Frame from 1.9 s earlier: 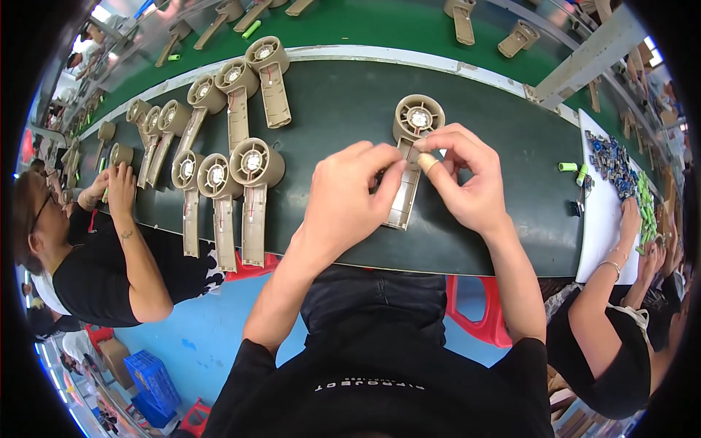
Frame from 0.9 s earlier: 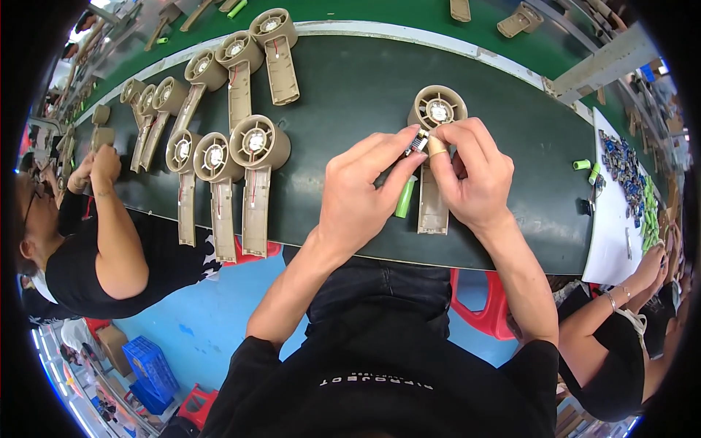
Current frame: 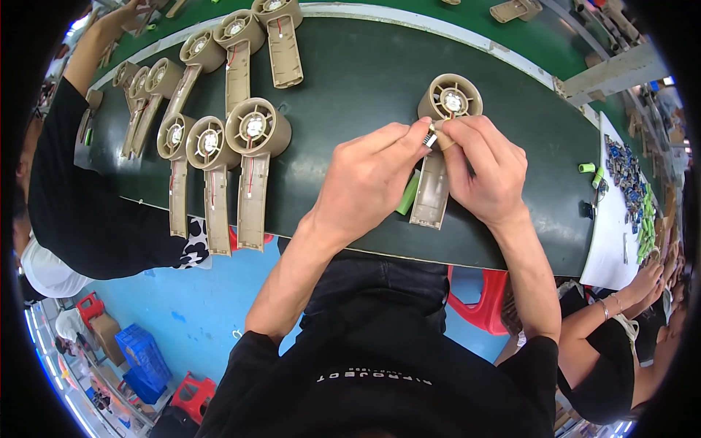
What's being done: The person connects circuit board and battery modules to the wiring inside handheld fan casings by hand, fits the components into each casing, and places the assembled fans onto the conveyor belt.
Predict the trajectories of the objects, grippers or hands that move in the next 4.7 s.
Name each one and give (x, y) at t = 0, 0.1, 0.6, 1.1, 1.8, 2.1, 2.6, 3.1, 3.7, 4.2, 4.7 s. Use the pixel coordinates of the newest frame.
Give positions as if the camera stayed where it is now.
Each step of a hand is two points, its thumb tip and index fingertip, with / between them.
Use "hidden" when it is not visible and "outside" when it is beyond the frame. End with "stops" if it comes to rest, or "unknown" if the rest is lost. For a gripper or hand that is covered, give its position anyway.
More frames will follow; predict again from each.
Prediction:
beige fan casing: (440, 148) (444, 141) (377, 23) outside outside outside outside stops
beige fan casing: hidden hidden outside outside outside outside outside (429, 13) (348, 53) stops
beige fan casing: outside outside outside outside outside outside outside outside outside (455, 104) (506, 121)
circuit board with green battery: (423, 157) (423, 150) (369, 72) outside outside outside outside outside outside outside hidden
circuit board with green battery: hidden hidden hidden hidden hidden hidden hidden (554, 115) (554, 115) (547, 110) (519, 181)
left hand: (418, 150)/(430, 121) (417, 148)/(426, 119) (369, 124)/(352, 83) (407, 156)/(403, 128) (425, 178)/(423, 148) (422, 170)/(420, 145) (398, 143)/(394, 124) (364, 76)/(358, 48) outside (454, 133)/(440, 141) (509, 180)/(528, 116)
right hand: (447, 132)/(446, 125) (446, 131)/(449, 123) (383, 23)/(395, 17) outside outside outside outside (444, 46)/(422, 47) (478, 98)/(476, 104) (546, 97)/(553, 92) (524, 185)/(531, 157)

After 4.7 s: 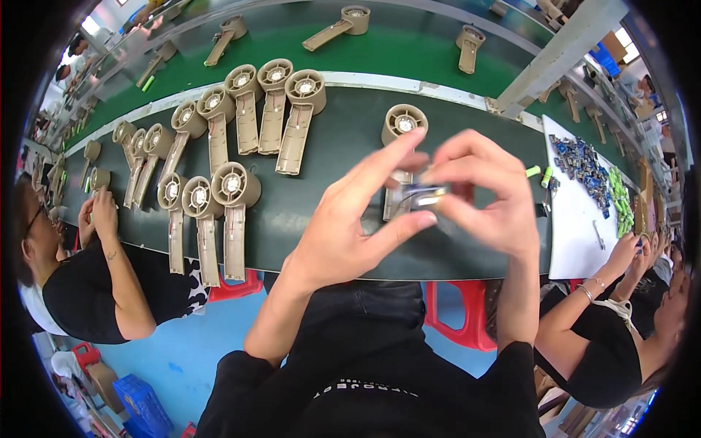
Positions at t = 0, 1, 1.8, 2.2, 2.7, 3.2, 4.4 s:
beige fan casing: (402, 153) (405, 166) (401, 167) (400, 167) (393, 167) (377, 91) (277, 44)
beige fan casing: (469, 48) (469, 48) (469, 48) (469, 48) (469, 48) (469, 48) (365, 92)
circuit board with green battery: (421, 196) (384, 182) (390, 176) (390, 178) (388, 179) (349, 60) (250, 55)
left hand: (415, 198)/(420, 144) (378, 166)/(388, 151) (385, 180)/(392, 151) (388, 181)/(394, 152) (384, 181)/(394, 154) (356, 66)/(357, 68) (370, 139)/(337, 143)
right hand: (438, 199)/(435, 175) (404, 171)/(400, 163) (404, 168)/(403, 164) (410, 165)/(405, 156) (408, 167)/(403, 157) (389, 94)/(406, 76) (521, 114)/(526, 115)

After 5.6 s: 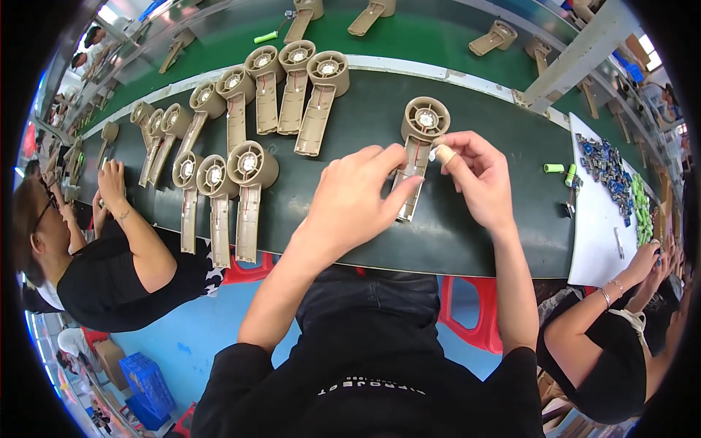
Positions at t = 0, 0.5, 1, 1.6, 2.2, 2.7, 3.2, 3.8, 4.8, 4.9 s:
beige fan casing: (417, 154) (415, 155) (422, 161) (420, 160) (413, 160) (412, 151) outside (318, 8) stops
beige fan casing: (371, 15) (371, 15) (371, 15) (371, 15) (371, 15) (371, 15) (371, 15) (289, 5) (432, 151) (432, 151)
circuit board with green battery: hidden hidden (398, 149) (408, 155) (407, 154) (401, 145) (348, 79) (293, 23) stops
circuit board with green battery: hidden hidden hidden hidden hidden (548, 143) (548, 143) (548, 143) (521, 170) (474, 173)
left hand: (405, 173)/(402, 167) (396, 160)/(398, 152) (396, 162)/(397, 141) (399, 167)/(408, 141) (400, 170)/(411, 144) (408, 169)/(404, 138) (349, 10)/outside (262, 22)/(247, 35) (443, 185)/(440, 131) (458, 202)/(459, 121)
right hand: (440, 151)/(434, 142) (417, 162)/(410, 151) (420, 165)/(419, 156) (422, 160)/(420, 154) (425, 158)/(425, 150) (428, 150)/(425, 136) (432, 162)/(435, 133) (423, 164)/(424, 142) (532, 166)/(550, 119) (488, 182)/(498, 123)

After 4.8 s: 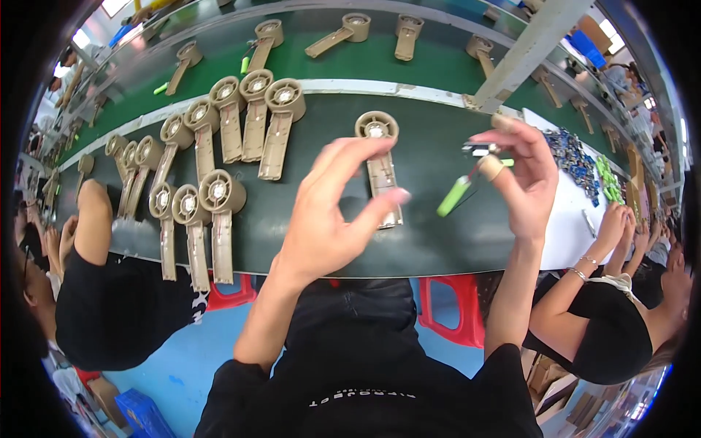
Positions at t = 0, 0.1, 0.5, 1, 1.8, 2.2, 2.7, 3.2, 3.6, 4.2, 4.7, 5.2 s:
beige fan casing: (380, 164) (380, 164) (380, 164) (381, 166) (381, 171) (380, 171) (380, 172) (319, 59) (286, 50) (266, 47) stops
beige fan casing: (338, 35) (338, 35) (338, 35) (338, 35) (338, 35) (338, 35) (338, 35) (338, 35) (338, 35) (246, 17) (381, 145) (386, 180)
circuit board with green battery: (469, 170) (420, 178) (302, 208) (329, 193) (371, 168) (373, 168) (373, 172) (310, 48) (278, 51) (247, 56) stops
circuit board with green battery: hidden hidden hidden hidden hidden hidden hidden hidden hidden (493, 137) (495, 141) (469, 173)
left hand: (393, 194)/(385, 145) (407, 207)/(400, 133) (388, 190)/(379, 181) (361, 172)/(365, 160) (364, 182)/(366, 155) (365, 181)/(368, 157) (364, 187)/(371, 163) (319, 66)/(303, 51) (291, 44)/(277, 34) (235, 36)/(226, 47) (357, 172)/(351, 173) (405, 205)/(403, 153)
right hand: (479, 164)/(493, 117) (435, 186)/(439, 130) (409, 161)/(399, 155) (385, 171)/(379, 165) (383, 168)/(381, 165) (388, 169)/(384, 159) (386, 169)/(382, 162) (413, 156)/(420, 126) (400, 171)/(400, 142) (414, 150)/(415, 137) (509, 137)/(516, 122) (482, 175)/(493, 123)

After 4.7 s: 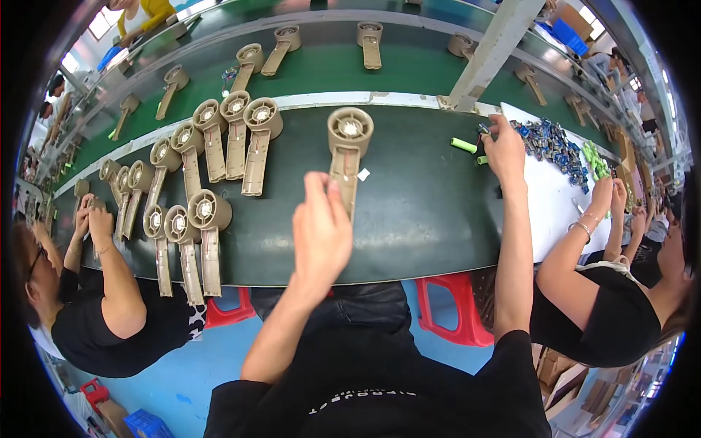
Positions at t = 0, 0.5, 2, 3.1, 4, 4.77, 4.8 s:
beige fan casing: (347, 155) (355, 188) (363, 190) (362, 190) (305, 86) (229, 62) (229, 62)
beige fan casing: (280, 49) (280, 49) (280, 49) (280, 49) (280, 49) (200, 65) (201, 65)
circuit board with green battery: (473, 139) (435, 174) (325, 190) (350, 188) (286, 81) (208, 81) (208, 81)
left hand: (333, 182)/(328, 184) (376, 210)/(369, 160) (341, 197)/(339, 169) (346, 200)/(349, 173) (302, 104)/(282, 78) (198, 91)/(194, 88) (198, 90)/(195, 88)
right hand: (488, 134)/(493, 118) (453, 174)/(457, 122) (364, 191)/(363, 187) (368, 184)/(364, 175) (391, 175)/(394, 148) (373, 196)/(372, 171) (373, 196)/(373, 171)

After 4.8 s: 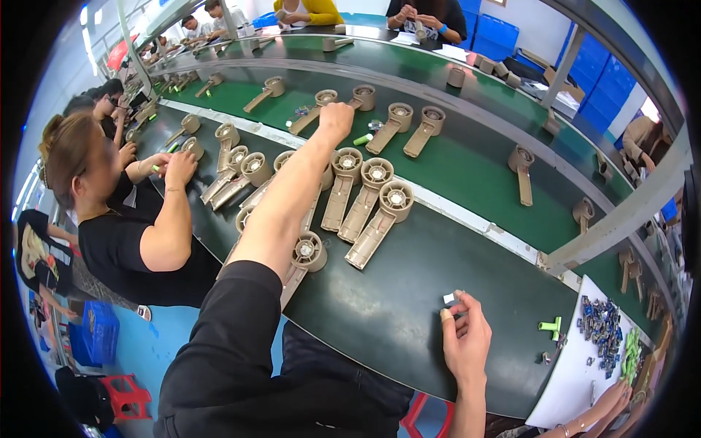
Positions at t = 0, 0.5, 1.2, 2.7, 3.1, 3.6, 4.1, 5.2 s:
beige fan casing: (358, 101) (428, 177) (440, 307) (436, 320) (441, 327) (441, 329) (441, 329) (432, 335)
circuit board with green battery: (550, 327) (550, 327) (559, 328) (392, 312) (423, 305) (438, 322) stops
left hand: (344, 119)/(343, 115) (411, 187)/(394, 175) (418, 360)/(408, 350) (425, 303)/(423, 312) (424, 308)/(439, 296) (424, 327)/(443, 312) stops
right hand: (446, 315)/(458, 295) (519, 305)/(527, 297) (565, 342)/(574, 335) (436, 320)/(438, 311) (446, 320)/(451, 314) (446, 326)/(442, 321) (449, 324)/(454, 321) (451, 322)/(454, 318)

